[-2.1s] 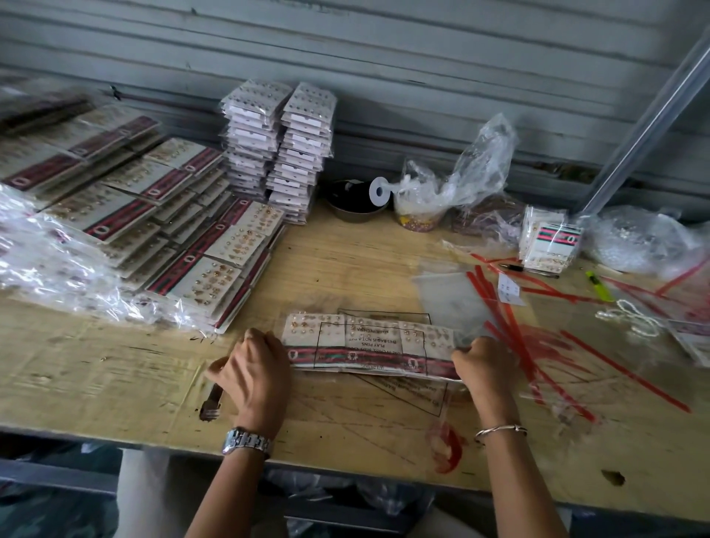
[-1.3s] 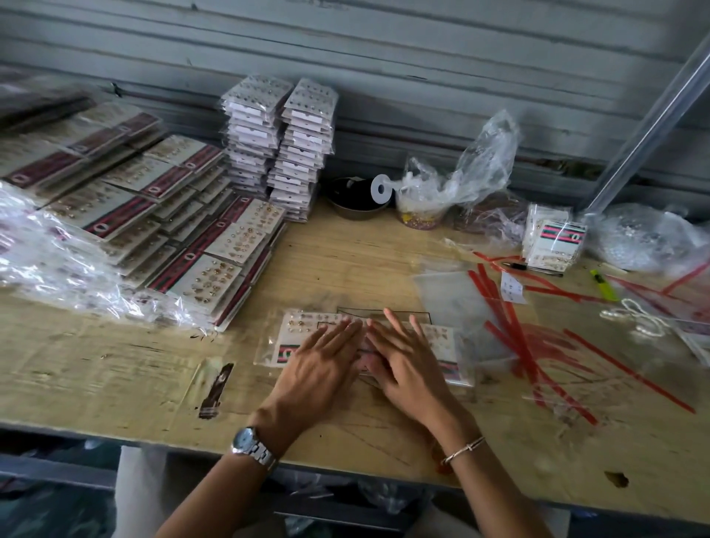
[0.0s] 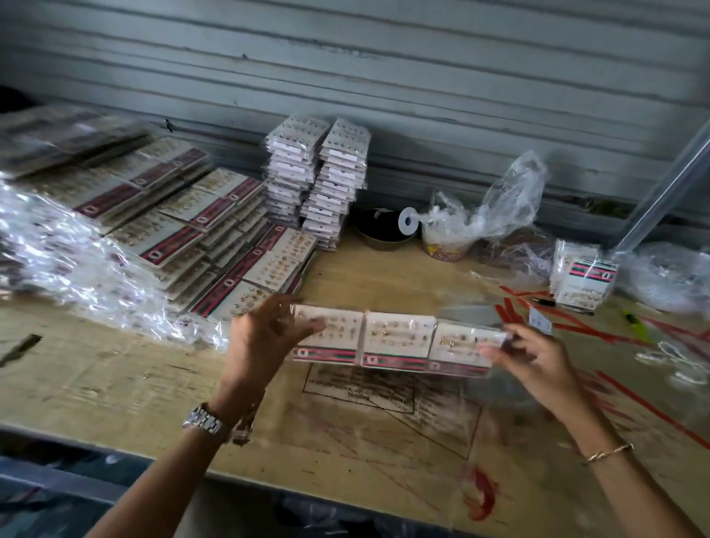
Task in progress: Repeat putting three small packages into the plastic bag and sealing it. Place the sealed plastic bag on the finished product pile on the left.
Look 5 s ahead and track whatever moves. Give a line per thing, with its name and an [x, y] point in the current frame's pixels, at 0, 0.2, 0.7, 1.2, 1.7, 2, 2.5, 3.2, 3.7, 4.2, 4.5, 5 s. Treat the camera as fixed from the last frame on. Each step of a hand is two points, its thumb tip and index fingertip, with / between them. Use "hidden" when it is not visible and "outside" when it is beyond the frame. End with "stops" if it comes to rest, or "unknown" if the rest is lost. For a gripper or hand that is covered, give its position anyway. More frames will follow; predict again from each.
clear plastic bag of earring cards: [397, 341] [387, 325] [321, 296] [266, 261] [258, 256] stops
clear plastic bag with printed warning: hidden hidden hidden hidden hidden hidden [383, 386] [395, 386] [396, 381] [408, 370] [414, 379] [429, 370]
left hand: [319, 326]/[304, 305] [290, 302]/[266, 287] [229, 323]/[205, 319] [214, 308]/[189, 299] [218, 302]/[186, 296] [279, 328]/[269, 318] [367, 426]/[373, 390] [386, 407]/[397, 377] [396, 369]/[406, 354] [414, 336]/[422, 319] [431, 358]/[439, 343] [417, 376]/[433, 366]
right hand: [484, 352]/[488, 331] [482, 299]/[484, 285] [379, 282]/[407, 249] [304, 238]/[311, 220] [297, 238]/[295, 231] [298, 271]/[289, 248] [369, 422]/[374, 368] [408, 388]/[391, 375] [391, 412]/[383, 393] [380, 408]/[379, 362] [397, 406]/[398, 362] [538, 344]/[520, 354]

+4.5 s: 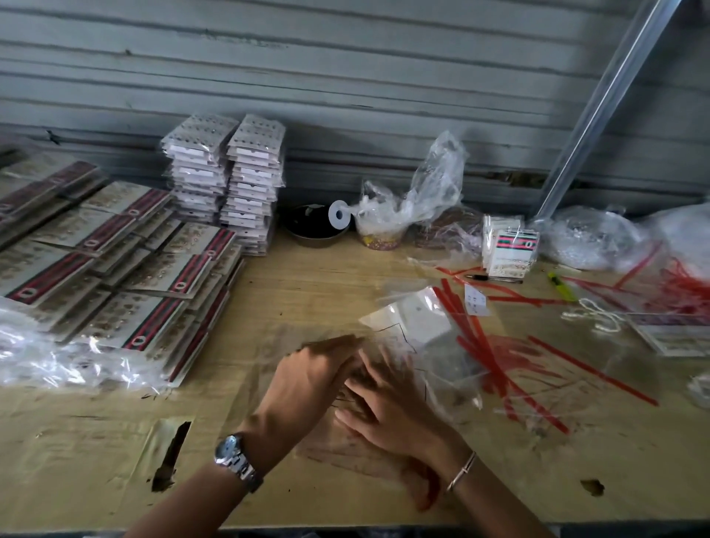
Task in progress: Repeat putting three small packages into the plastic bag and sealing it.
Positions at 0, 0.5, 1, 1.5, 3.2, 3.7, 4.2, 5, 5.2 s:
clear plastic bag with printed warning: [349, 379] [364, 368] [367, 358] [363, 359] [392, 369] [380, 375] [368, 382] [377, 375] [380, 375]
small striped earring package: [513, 253] [513, 253] [510, 250] [515, 250] [347, 366] [332, 373] [317, 380] [314, 382] [314, 385]
left hand: [360, 357]/[368, 339] [352, 377]/[369, 362] [351, 383]/[368, 367] [346, 383]/[357, 370] [391, 358]/[389, 323] unknown
right hand: [337, 410]/[337, 363] [463, 324]/[450, 336] [520, 251]/[517, 223] [531, 260]/[529, 257] [397, 398]/[390, 396] unknown

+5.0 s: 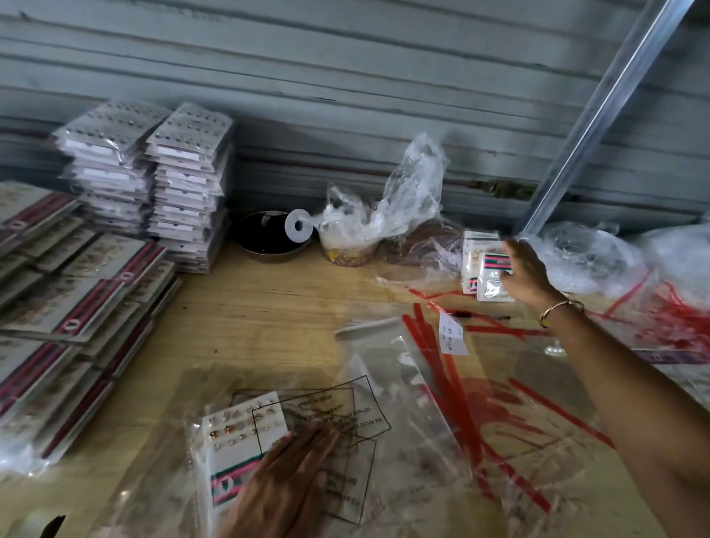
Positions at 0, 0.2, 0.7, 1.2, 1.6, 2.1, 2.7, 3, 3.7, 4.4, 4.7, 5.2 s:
clear plastic bag with printed warning: [322, 444] [326, 442] [326, 443] [323, 451] [321, 453] [318, 442] [321, 424] [312, 419] [307, 412] [309, 401] stops
small striped earring package: [246, 446] [247, 447] [247, 448] [244, 456] [240, 461] [231, 468] [228, 456] [222, 446] [225, 438] [234, 427] [232, 431] [235, 433]
small striped earring package: [498, 276] [497, 277] [510, 285] [456, 330] [390, 531] [346, 450] [318, 419] [303, 406] [313, 390] [322, 375] [322, 379] [312, 388]
small striped earring package: hidden hidden [486, 269] [486, 269] [486, 269] [486, 269] [486, 269] [486, 269] [486, 269] [486, 267] [486, 270] [475, 362]
left hand: [326, 476]/[339, 454] [325, 476]/[335, 449] [330, 461]/[336, 452] [336, 477]/[342, 416] [315, 453]/[326, 405] [330, 453]/[343, 407] [334, 453]/[357, 405] [327, 451]/[353, 408] [327, 463]/[332, 430] [336, 414]/[340, 423] [333, 456]/[337, 426] [357, 438]/[372, 386]
right hand: [507, 276]/[504, 245] [503, 279]/[500, 244] [525, 295]/[527, 289] [484, 316]/[486, 313] [420, 483]/[415, 485] [380, 451]/[369, 454] [364, 427]/[349, 431] [348, 417]/[338, 421] [443, 293]/[439, 290] [493, 250]/[490, 249] [501, 273]/[504, 268] [492, 344]/[498, 337]

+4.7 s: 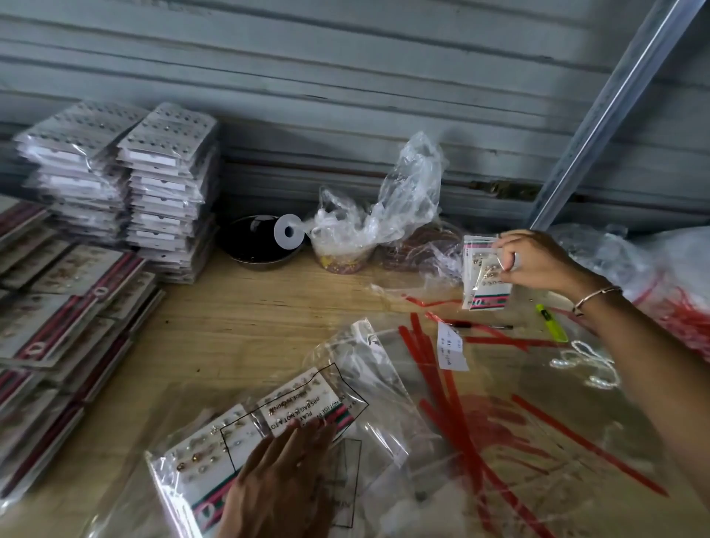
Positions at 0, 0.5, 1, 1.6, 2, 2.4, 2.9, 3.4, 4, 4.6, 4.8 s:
clear plastic bag with printed warning: [297, 430] [298, 429] [296, 452] [302, 444] [299, 437] [296, 436] [301, 428] [298, 431] [296, 434] [301, 439] [302, 438]
small striped earring package: [209, 465] [213, 465] [214, 481] [223, 479] [224, 474] [225, 471] [224, 462] [223, 463] [212, 469] stops
small striped earring package: [306, 409] [299, 411] [300, 429] [300, 424] [296, 418] [296, 418] [298, 408] [296, 408] [290, 413] [298, 417] [298, 417]
small striped earring package: [488, 278] [475, 385] [402, 480] [402, 430] [376, 401] [351, 371] [355, 369] [361, 371] [383, 435] [394, 425] [386, 406]
left hand: [318, 493]/[326, 454] [347, 468]/[364, 410] [351, 427]/[363, 391] [370, 429]/[380, 383] [370, 425]/[380, 384] [370, 422]/[383, 384] [358, 429]/[365, 377] [351, 426]/[359, 381] [344, 399]/[355, 361] [343, 415]/[355, 378] [349, 421]/[364, 384]
right hand: [504, 281]/[507, 276] [494, 366]/[500, 358] [433, 481]/[430, 478] [419, 437]/[423, 447] [395, 408]/[398, 419] [390, 405]/[384, 378] [383, 402]/[386, 389] [399, 389]/[402, 382] [397, 473]/[417, 451] [438, 461]/[410, 443] [414, 442]/[393, 416]

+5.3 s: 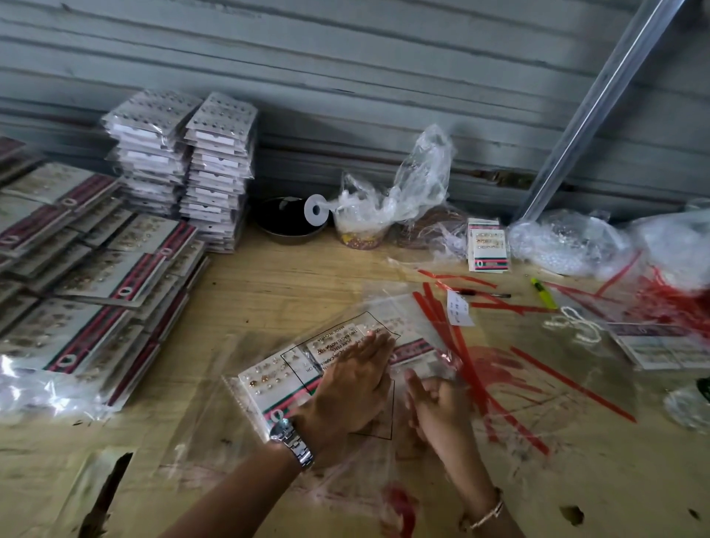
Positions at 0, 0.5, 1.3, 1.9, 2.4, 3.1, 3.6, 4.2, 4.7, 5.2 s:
clear plastic bag with printed warning: [346, 366] [343, 364] [338, 364] [336, 364] [340, 364] [324, 359] [319, 337] [317, 384] [308, 395] [304, 399]
small striped earring package: [280, 386] [279, 385] [278, 386] [271, 382] [270, 380] [256, 366] [242, 320] [248, 359] [244, 368] [244, 368]
small striped earring package: [342, 349] [340, 349] [335, 350] [330, 348] [332, 353] [333, 348] [320, 322] [314, 359] [312, 366] [312, 366]
small striped earring package: [399, 337] [397, 334] [382, 323] [378, 323] [380, 326] [398, 332] [396, 321] [380, 351] [374, 360] [374, 360]
left hand: [388, 362]/[393, 327] [386, 362]/[395, 328] [385, 367]/[391, 332] [377, 376]/[384, 344] [277, 401]/[255, 413] [213, 365]/[233, 370] [168, 307]/[200, 307] [197, 411]/[210, 416] [196, 440]/[201, 459] [193, 436]/[175, 493]
right hand: [406, 366]/[409, 396] [414, 374]/[407, 370] [390, 367]/[379, 359] [383, 370]/[387, 350] [449, 328]/[450, 333] [436, 313]/[429, 309] [450, 314]/[443, 312] [419, 378]/[418, 376] [267, 426]/[270, 416] [186, 463]/[190, 452]

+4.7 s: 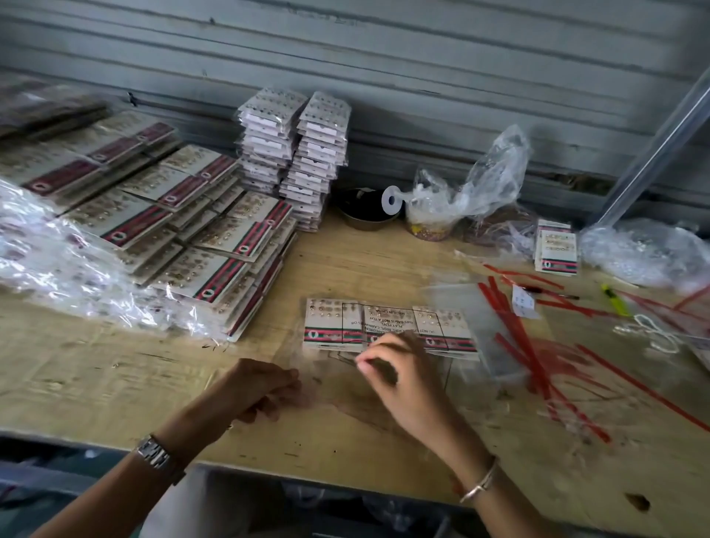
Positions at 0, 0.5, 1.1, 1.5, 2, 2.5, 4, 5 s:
thin adhesive backing strip: hidden hidden hidden hidden [302, 371] [377, 369] [495, 406] [577, 362]
left hand: [297, 371]/[298, 388] [293, 369]/[285, 404] [292, 371]/[287, 400] [291, 371]/[282, 394] [298, 360]/[294, 393] [286, 364]/[283, 389] [280, 367]/[279, 397] [278, 368]/[279, 400]
right hand: [359, 364]/[360, 359] [292, 385]/[294, 378] [321, 393]/[302, 379] [303, 378]/[297, 379] [320, 389]/[311, 385] [419, 361]/[420, 362] [504, 403]/[497, 395] [604, 369]/[592, 359]

